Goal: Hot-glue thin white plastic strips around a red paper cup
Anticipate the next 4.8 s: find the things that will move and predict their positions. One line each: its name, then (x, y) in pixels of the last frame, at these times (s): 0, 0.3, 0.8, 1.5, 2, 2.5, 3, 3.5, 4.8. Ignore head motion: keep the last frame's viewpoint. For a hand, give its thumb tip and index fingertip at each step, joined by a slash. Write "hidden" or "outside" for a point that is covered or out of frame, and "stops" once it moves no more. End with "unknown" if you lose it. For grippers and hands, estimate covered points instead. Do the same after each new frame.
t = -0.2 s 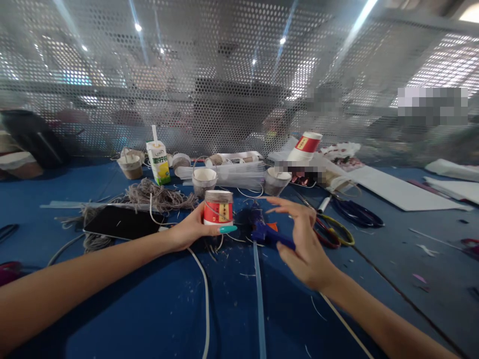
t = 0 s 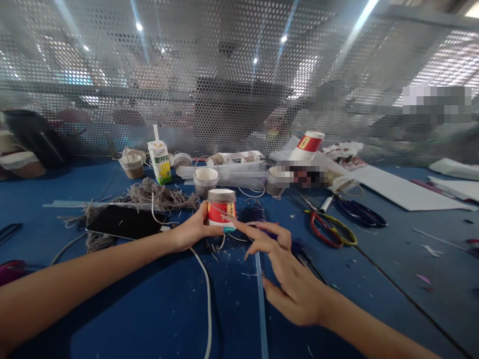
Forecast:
red paper cup wrapped with gray yarn: (222, 208) (226, 214) (226, 215) (229, 218) (226, 215) (224, 213) (227, 216) (226, 214) (228, 219)
left hand: (229, 231)/(222, 207) (232, 237)/(225, 212) (233, 239)/(228, 210) (235, 240)/(225, 217) (233, 235)/(225, 213) (233, 231)/(219, 211) (232, 235)/(223, 214) (227, 233)/(230, 209) (227, 244)/(232, 214)
right hand: (271, 275)/(249, 257) (264, 278)/(240, 264) (265, 262)/(254, 259) (255, 266)/(242, 260) (259, 261)/(253, 261) (270, 252)/(265, 254) (255, 259)/(244, 256) (266, 256)/(261, 256) (268, 258)/(266, 254)

